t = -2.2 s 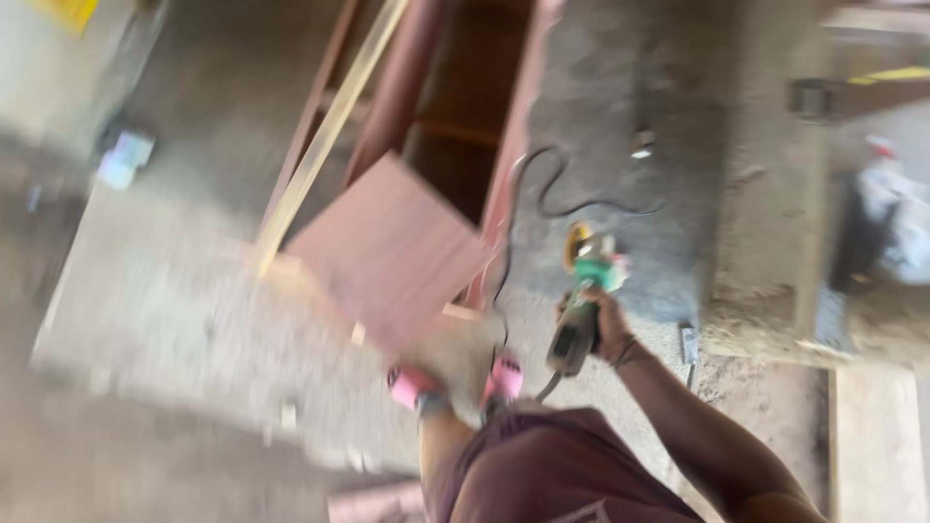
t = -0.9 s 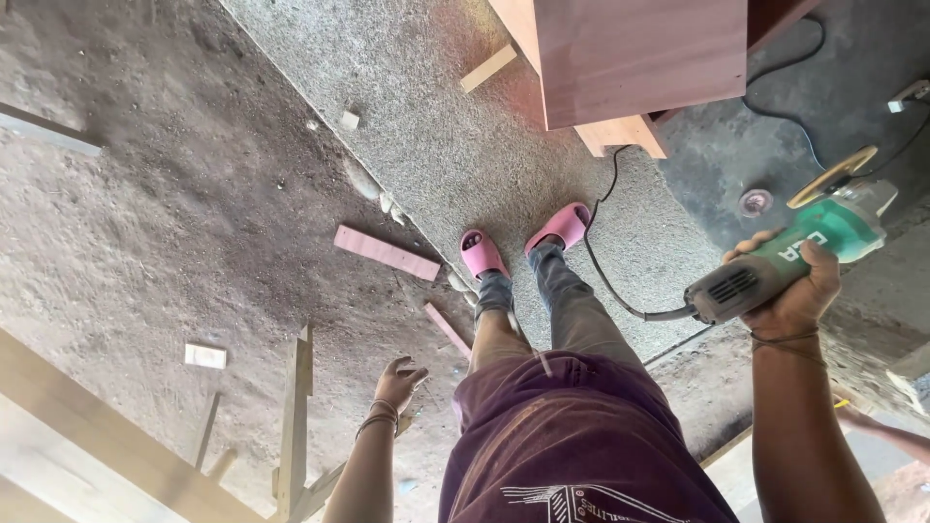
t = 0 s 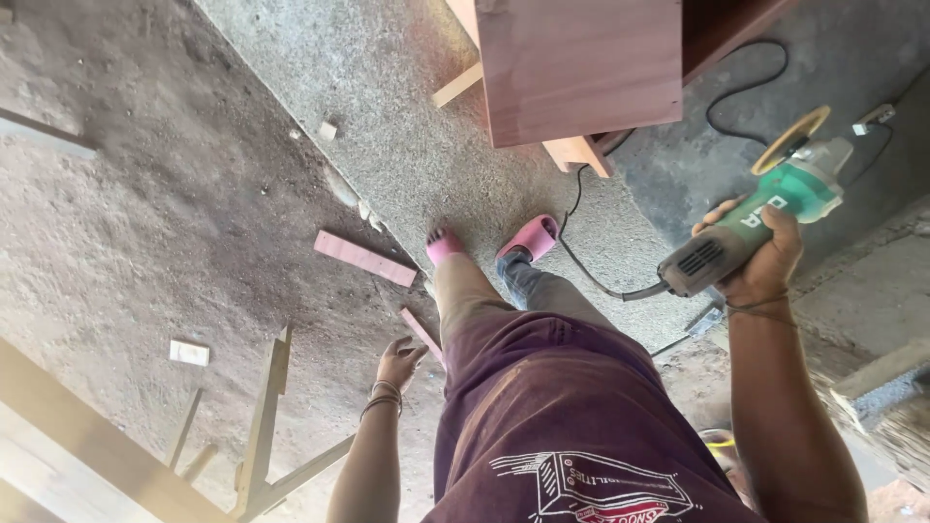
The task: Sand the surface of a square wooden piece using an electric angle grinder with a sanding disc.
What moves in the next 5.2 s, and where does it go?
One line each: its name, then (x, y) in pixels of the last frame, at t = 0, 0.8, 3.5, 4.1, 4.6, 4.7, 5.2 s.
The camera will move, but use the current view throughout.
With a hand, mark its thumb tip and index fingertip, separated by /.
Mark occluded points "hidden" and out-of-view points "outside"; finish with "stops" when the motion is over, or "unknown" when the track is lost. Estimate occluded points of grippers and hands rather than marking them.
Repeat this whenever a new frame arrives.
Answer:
green angle grinder with sanding disc: (759, 218) (853, 287) (811, 327) (848, 334) (848, 334) (855, 334) (811, 280)
square reddish wooden panel: (581, 61) (581, 61) (535, 103) (599, 72) (595, 79) (592, 79) (587, 69)
left hand: (427, 346)/(410, 336) (435, 288)/(416, 273) (497, 178)/(500, 190) (545, 150)/(534, 153) (543, 149)/(528, 148) (540, 149)/(525, 149) (532, 215)/(505, 207)
right hand: (767, 208)/(737, 198) (880, 280)/(847, 253) (821, 323)/(792, 311) (853, 329)/(832, 312) (849, 331)/(828, 314) (855, 333)/(834, 315) (819, 268)/(798, 259)

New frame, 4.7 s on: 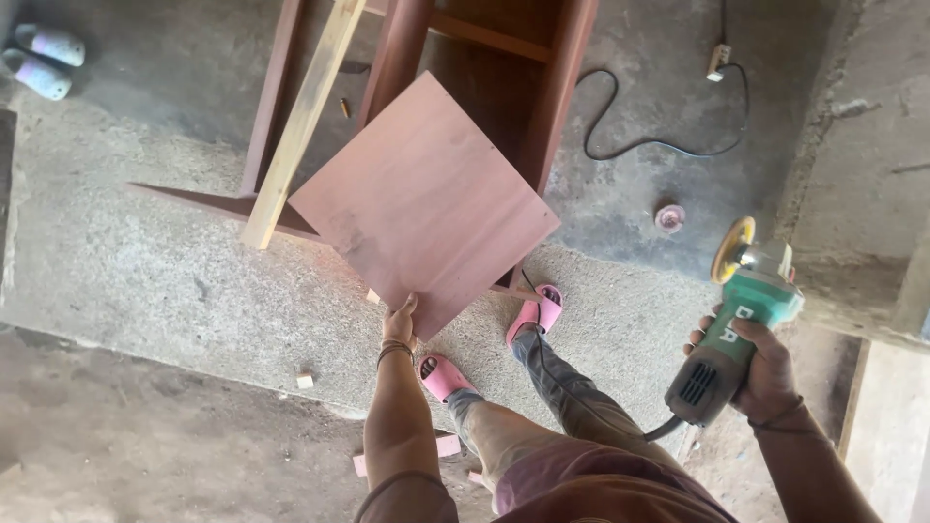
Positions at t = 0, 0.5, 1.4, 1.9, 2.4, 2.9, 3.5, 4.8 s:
green angle grinder with sanding disc: (738, 323) (673, 291) (576, 326) (532, 297) (475, 282) (454, 299) stops
square reddish wooden panel: (423, 206) (416, 200) (416, 200) (416, 200) (416, 200) (449, 202) stops
left hand: (413, 291)/(408, 292) (442, 346)/(419, 350) (552, 411)/(525, 397) (517, 384)/(501, 381) (372, 346)/(401, 336) (366, 300)/(418, 283) stops
right hand: (734, 326)/(714, 310) (666, 282)/(655, 274) (569, 302)/(562, 293) (517, 288)/(526, 275) (469, 304)/(471, 279) (453, 324)/(456, 298) stops

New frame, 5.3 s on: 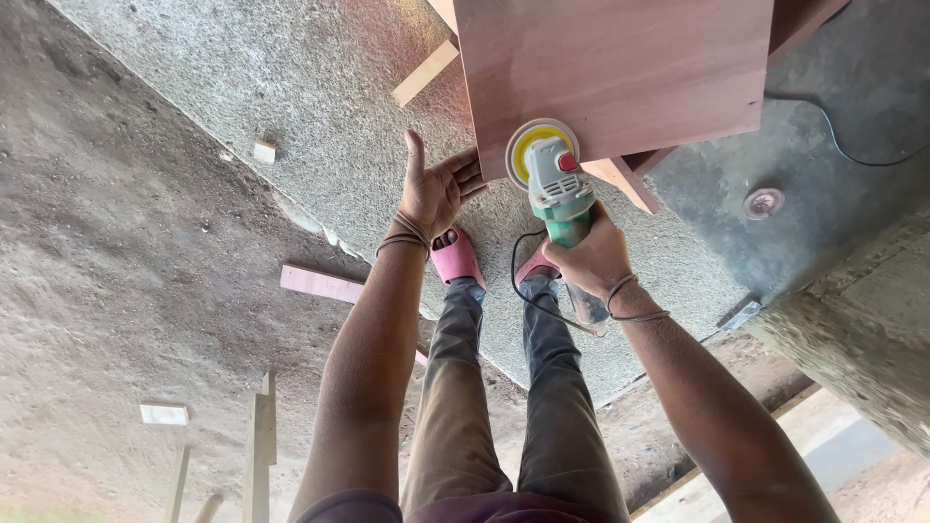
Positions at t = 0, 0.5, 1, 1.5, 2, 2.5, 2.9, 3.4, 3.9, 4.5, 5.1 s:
green angle grinder with sanding disc: (564, 214) (599, 207) (654, 197) (543, 199) (532, 202) (545, 199) (531, 199) (549, 201) (574, 197) (636, 190) (556, 183)
left hand: (403, 135)/(487, 150) (392, 139)/(475, 149) (387, 141)/(470, 151) (396, 138)/(478, 150) (400, 137)/(483, 151) (401, 139)/(483, 154) (400, 139)/(484, 153) (394, 136)/(477, 151) (387, 137)/(469, 150) (386, 139)/(467, 152) (393, 135)/(471, 143)
right hand: (549, 244)/(562, 211) (581, 234)/(595, 196) (625, 222)/(644, 194) (530, 233)/(543, 199) (521, 235)/(534, 197) (532, 233)/(544, 198) (521, 235)/(536, 194) (537, 235)/(550, 197) (559, 228)/(569, 201) (612, 218)/(629, 185) (540, 216)/(552, 182)

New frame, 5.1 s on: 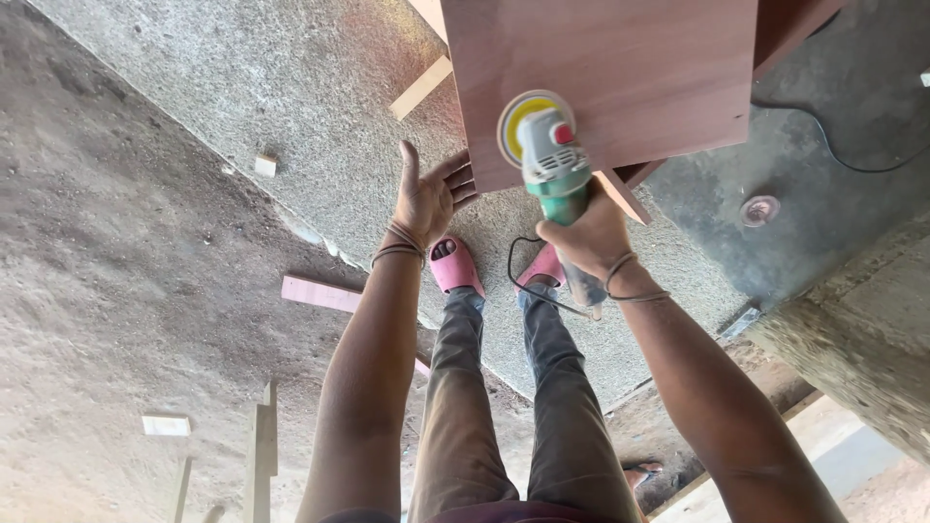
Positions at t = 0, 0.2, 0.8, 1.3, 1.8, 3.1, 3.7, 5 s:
green angle grinder with sanding disc: (559, 192) (533, 192) (541, 192) (534, 194) (545, 191) (628, 182) (558, 187) (538, 193)
square reddish wooden panel: (603, 70) (602, 71) (606, 72) (605, 71) (605, 73) (570, 66) (582, 64) (594, 72)
left hand: (397, 145)/(474, 152) (399, 144)/(478, 152) (402, 144)/(482, 154) (401, 144)/(481, 155) (400, 146)/(480, 157) (362, 147)/(445, 157) (380, 142)/(462, 154) (386, 143)/(470, 157)
right hand: (543, 225)/(555, 191) (522, 226)/(535, 187) (530, 226)/(543, 190) (522, 229)/(536, 190) (533, 226)/(545, 190) (604, 207)/(620, 176) (541, 223)/(553, 187) (528, 226)/(542, 188)

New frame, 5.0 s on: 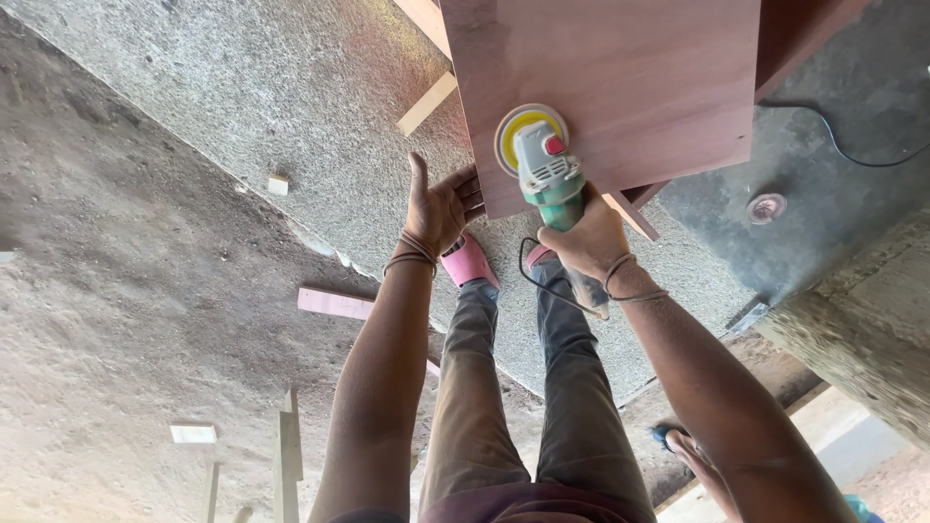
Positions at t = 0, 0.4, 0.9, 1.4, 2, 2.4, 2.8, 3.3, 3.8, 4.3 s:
green angle grinder with sanding disc: (554, 199) (544, 200) (538, 201) (579, 196) (655, 180) (586, 177) (518, 183) (535, 182) (517, 181) (533, 180)
square reddish wooden panel: (604, 81) (604, 82) (600, 82) (595, 83) (590, 79) (585, 79) (591, 80) stops
right hand: (545, 231)/(557, 194) (534, 234)/(545, 200) (532, 233)/(542, 198) (567, 229)/(580, 191) (630, 210)/(647, 178) (568, 213)/(580, 178) (513, 218)/(523, 179) (526, 217)/(536, 182) (512, 218)/(522, 182) (526, 216)/(539, 181)

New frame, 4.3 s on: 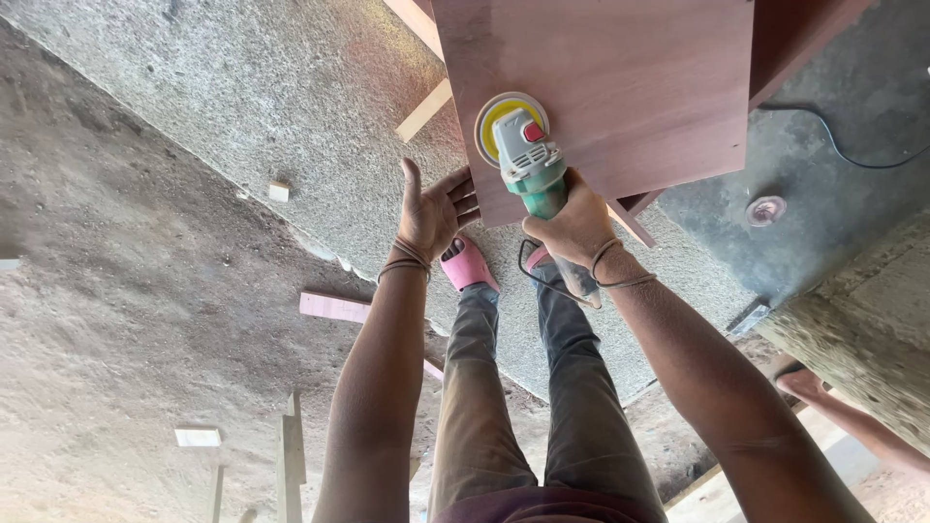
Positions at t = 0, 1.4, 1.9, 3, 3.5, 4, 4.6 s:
green angle grinder with sanding disc: (538, 185) (646, 183) (617, 178) (517, 182) (543, 181) (514, 189) (539, 177)
square reddish wooden panel: (599, 86) (543, 54) (549, 20) (591, 101) stops
left hand: (400, 163)/(478, 167) (388, 166)/(459, 178) (376, 156)/(472, 159) (403, 172)/(473, 170) (401, 172)/(471, 172) stops
right hand: (531, 220)/(544, 185) (626, 216)/(648, 178) (603, 219)/(625, 176) (515, 217)/(527, 176) (533, 215)/(545, 179) (511, 225)/(522, 185) (533, 212)/(547, 173)

